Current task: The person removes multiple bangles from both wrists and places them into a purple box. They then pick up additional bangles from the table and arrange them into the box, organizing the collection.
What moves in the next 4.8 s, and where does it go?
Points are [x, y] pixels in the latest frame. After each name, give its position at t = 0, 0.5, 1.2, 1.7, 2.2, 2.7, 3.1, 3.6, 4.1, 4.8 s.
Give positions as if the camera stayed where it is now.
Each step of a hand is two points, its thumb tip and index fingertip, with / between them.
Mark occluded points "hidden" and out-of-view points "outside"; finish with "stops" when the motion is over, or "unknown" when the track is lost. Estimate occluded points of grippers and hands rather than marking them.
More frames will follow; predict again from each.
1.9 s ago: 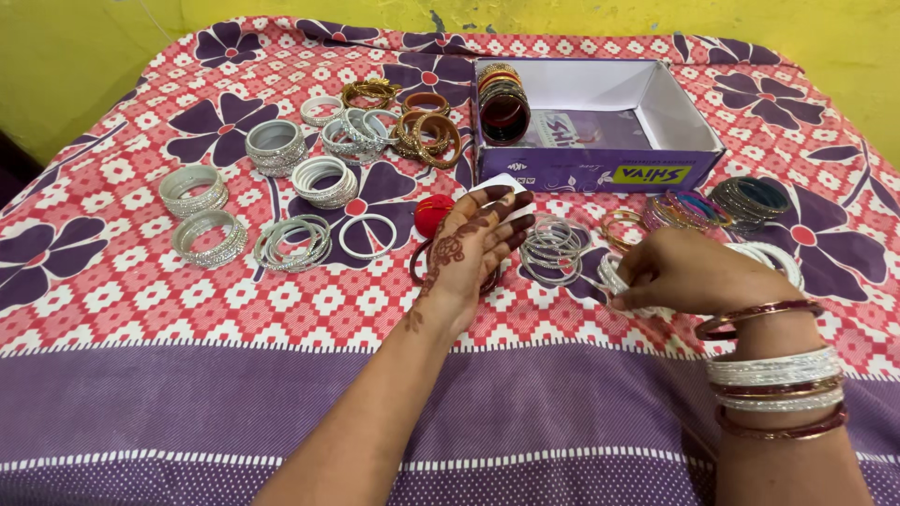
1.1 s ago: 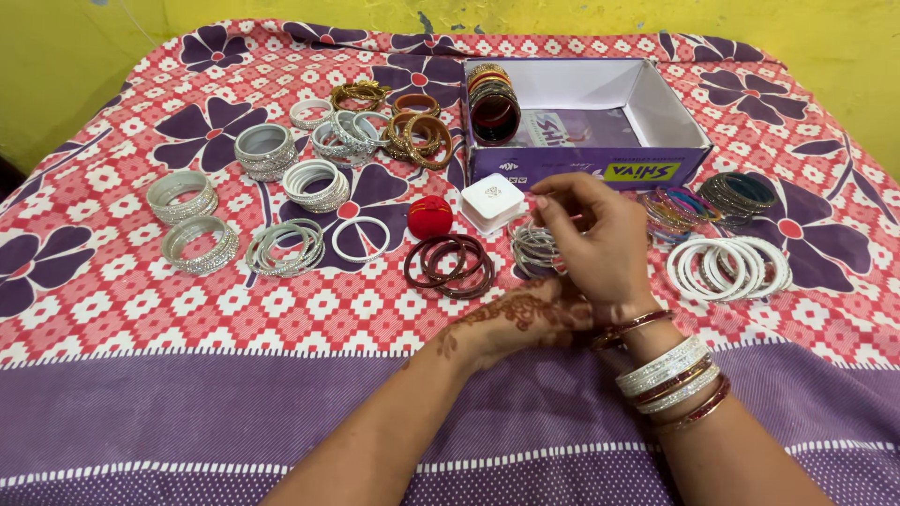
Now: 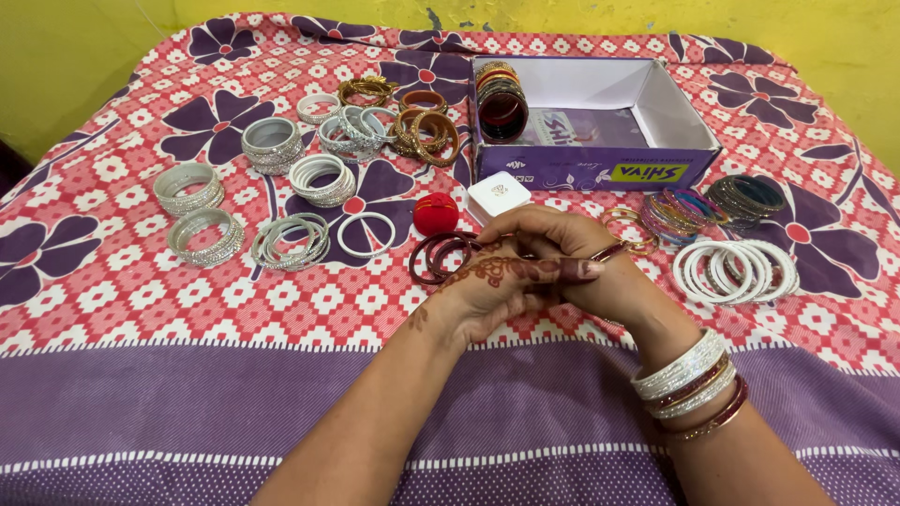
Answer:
maroon and gold bangle: [591, 260] [586, 267] [464, 209] [440, 256] [431, 259] stops
bunch of white glittery bangles: [679, 368] [679, 368] [679, 368] [679, 368] [679, 368] [632, 325] [668, 276] [645, 267] [615, 250] [596, 229]
left hand: [563, 268]/[574, 259] [576, 274]/[579, 266] [492, 224]/[462, 177] [467, 297]/[460, 213] [630, 369]/[684, 309] [590, 352]/[640, 294] [614, 323]/[572, 175] [596, 287]/[608, 295] [582, 257]/[580, 272] [562, 234]/[572, 247]
right hand: [511, 264]/[479, 240] [503, 281]/[470, 251] [537, 210]/[518, 204] [540, 216]/[523, 213] [538, 214]/[522, 206] [517, 255]/[504, 236] [547, 218]/[543, 194] [571, 194]/[566, 174] [530, 202]/[515, 202] [511, 215]/[489, 208]

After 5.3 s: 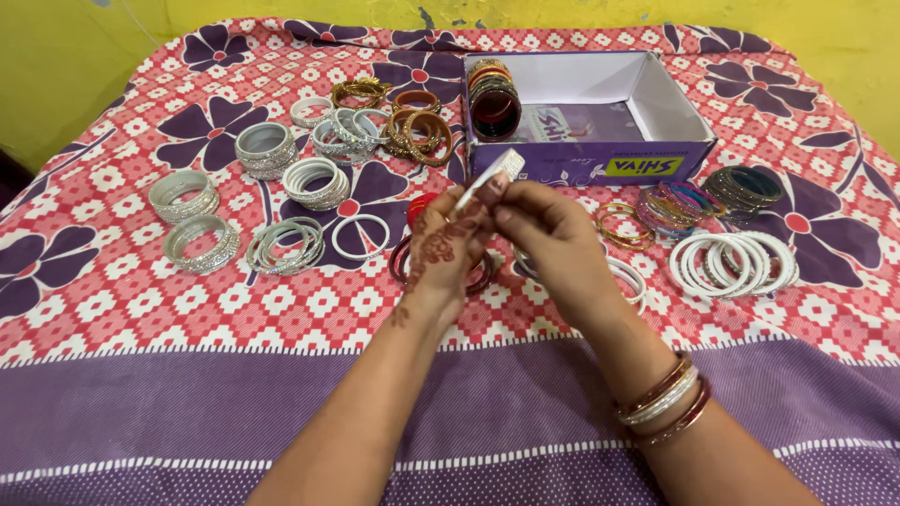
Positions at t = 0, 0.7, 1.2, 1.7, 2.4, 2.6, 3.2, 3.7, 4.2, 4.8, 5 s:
bunch of white glittery bangles: [488, 183] [573, 231] [616, 268] hidden hidden hidden hidden hidden hidden hidden hidden
maroon and gold bangle: [652, 388] [652, 388] [652, 388] [691, 363] [628, 286] [602, 245] [570, 219] [429, 237] [421, 256] [414, 254] [412, 253]
left hand: [492, 191]/[490, 190] [543, 239]/[512, 204] [549, 243]/[545, 214] [652, 386]/[656, 336] [616, 302]/[620, 289] [596, 267]/[593, 242] [554, 232]/[531, 226] [458, 253]/[412, 215] [464, 242]/[423, 217] [507, 217]/[491, 169] [635, 391]/[673, 328]
right hand: [506, 213]/[490, 202] [598, 256]/[595, 254] [608, 259]/[638, 264] [538, 191]/[539, 191] [529, 198]/[526, 197] [518, 202]/[506, 198] [518, 218]/[483, 196] [543, 199]/[528, 186] [540, 201]/[525, 193] [549, 196]/[536, 187] [553, 193]/[541, 186]

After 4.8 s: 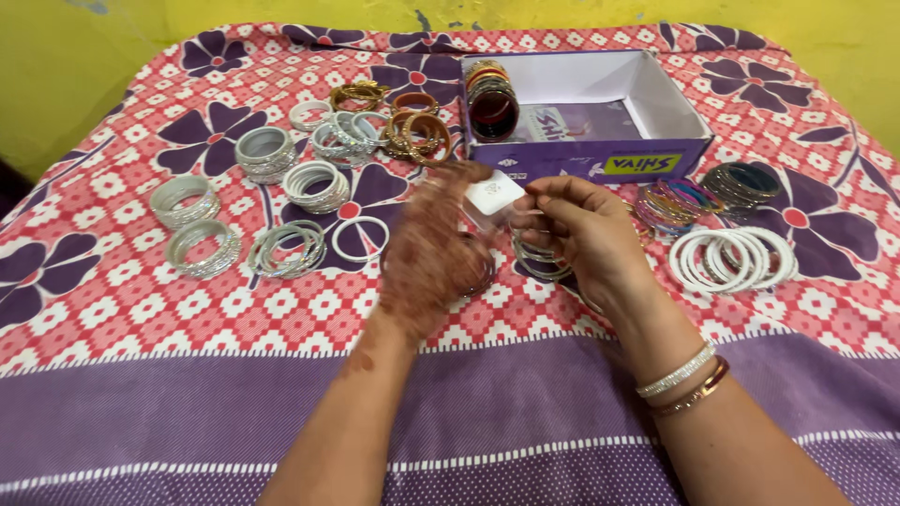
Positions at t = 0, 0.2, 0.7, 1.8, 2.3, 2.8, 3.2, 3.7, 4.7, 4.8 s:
thin silver bangle: [678, 371] [678, 371] hidden [637, 265] [610, 248] [582, 238] [562, 221] [566, 229] [557, 210] [552, 208]
thin silver bangle: [681, 377] [681, 377] hidden [640, 269] [613, 252] [585, 242] [563, 225] [567, 233] [558, 214] [554, 213]
left hand: [506, 219]/[490, 171] [636, 390]/[673, 326] [622, 339]/[657, 312] [606, 274]/[616, 274] [582, 251]/[572, 236] [571, 248]/[543, 227] [539, 223]/[523, 224] [530, 222]/[566, 241] [537, 220]/[538, 215] [535, 218]/[538, 212]
right hand: [547, 197]/[534, 188] [552, 194]/[539, 187] [531, 209]/[519, 203] [561, 176]/[545, 174] [526, 199]/[509, 205] [516, 185]/[499, 189] [499, 200]/[481, 208] [507, 199]/[485, 209] [493, 229]/[469, 215] [488, 229]/[469, 212]

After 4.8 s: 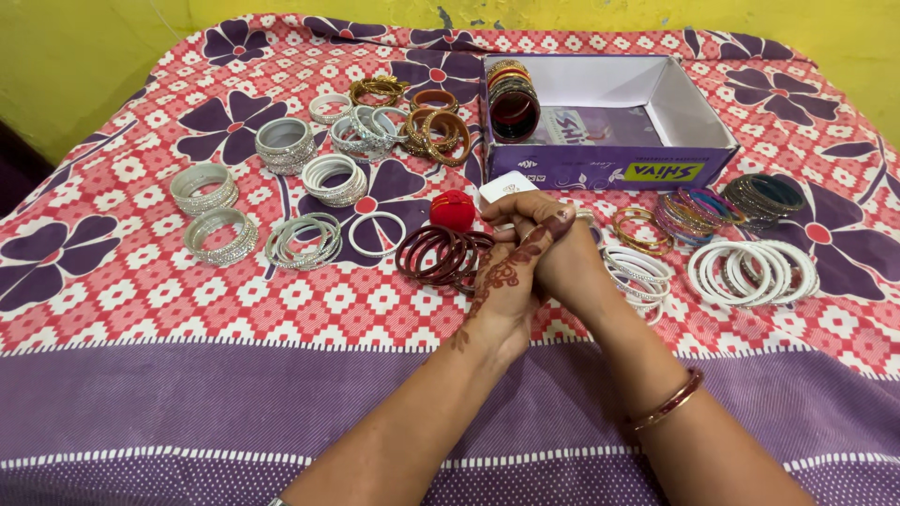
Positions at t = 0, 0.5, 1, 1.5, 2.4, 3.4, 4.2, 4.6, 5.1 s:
thin silver bangle: [577, 212] [513, 213] [453, 214] [322, 241] [104, 286] stops
thin silver bangle: [579, 216] [540, 206] [500, 195] [474, 226] [562, 245] hidden hidden hidden hidden
maroon and gold bangle: [667, 402] [667, 402] [667, 402] [667, 402] [667, 402] hidden [583, 282] [559, 293] [421, 195]
left hand: [557, 221]/[559, 216] [497, 208]/[523, 200] [486, 224]/[472, 189] [86, 194]/[109, 195] [523, 193]/[521, 167] [614, 327]/[659, 265] [572, 305]/[624, 235] [553, 316]/[605, 239] [431, 238]/[433, 160]
right hand: [508, 230]/[489, 212] [538, 202]/[533, 184] [536, 213]/[529, 203] [511, 227]/[501, 219] [578, 239]/[577, 227] [557, 258]/[543, 228] [563, 280]/[529, 268] [540, 292]/[509, 281] [529, 235]/[513, 227]

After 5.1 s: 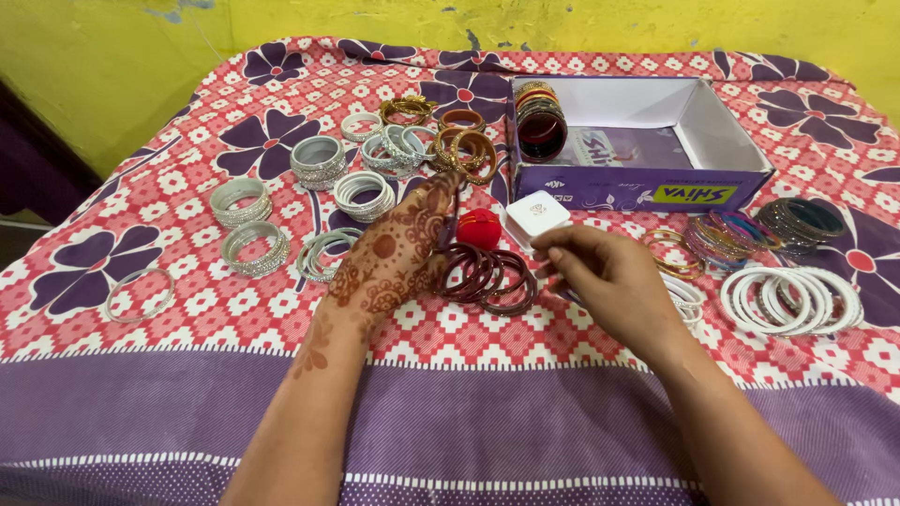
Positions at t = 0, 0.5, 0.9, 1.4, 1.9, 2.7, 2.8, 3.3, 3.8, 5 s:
maroon and gold bangle: [450, 218] [466, 273] hidden hidden hidden hidden hidden hidden hidden hidden
bunch of maroon bangles: [484, 277] [487, 280] [485, 281] [486, 283] [490, 276] [493, 274] [498, 266] [550, 152] [497, 100] [430, 69]
left hand: [453, 255]/[457, 179] [468, 287]/[468, 234] [459, 272]/[451, 226] [460, 249]/[446, 212] [510, 300]/[494, 210] [517, 262]/[488, 201] [519, 256]/[491, 198] [566, 154]/[543, 120] [502, 63]/[503, 62] [415, 62]/[442, 46]
right hand: [552, 255]/[536, 247] [525, 292]/[523, 259] [499, 321]/[519, 241] [498, 321]/[517, 239] [495, 308]/[503, 219] [487, 321]/[504, 222] [499, 310]/[511, 216] [549, 209]/[573, 123] [571, 99]/[614, 53] [524, 108]/[586, 112]

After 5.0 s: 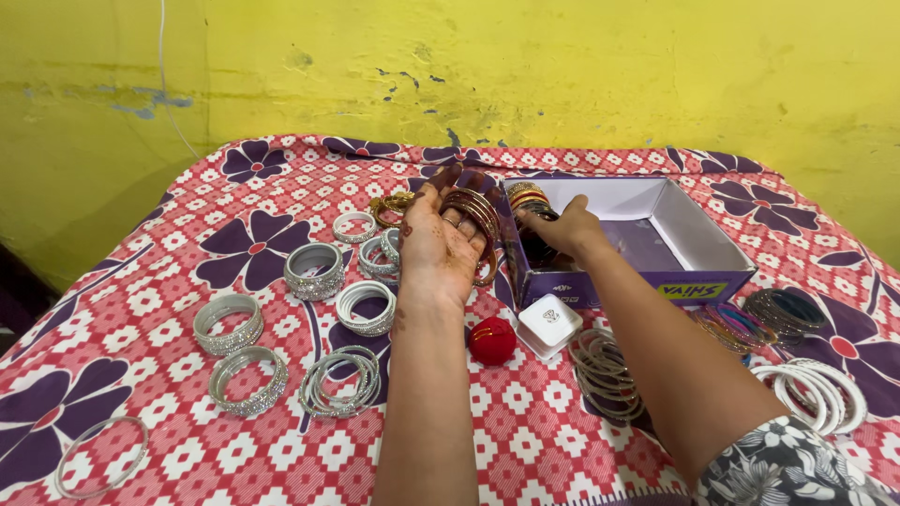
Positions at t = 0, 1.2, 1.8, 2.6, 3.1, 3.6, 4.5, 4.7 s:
bunch of maroon bangles: [471, 218] [500, 217] [490, 227] [496, 227] [495, 224] [491, 221] stops
left hand: [427, 186]/[452, 172] [479, 203]/[466, 177] [468, 194]/[453, 172] [475, 193]/[471, 174] [475, 192]/[470, 177] [468, 188]/[465, 169] stops
right hand: [520, 215]/[575, 214] [523, 235]/[539, 179] [573, 232]/[553, 192] [552, 235]/[544, 215] [550, 240]/[546, 229] [565, 266]/[568, 256] [555, 243]/[562, 233] [541, 243]/[568, 211]

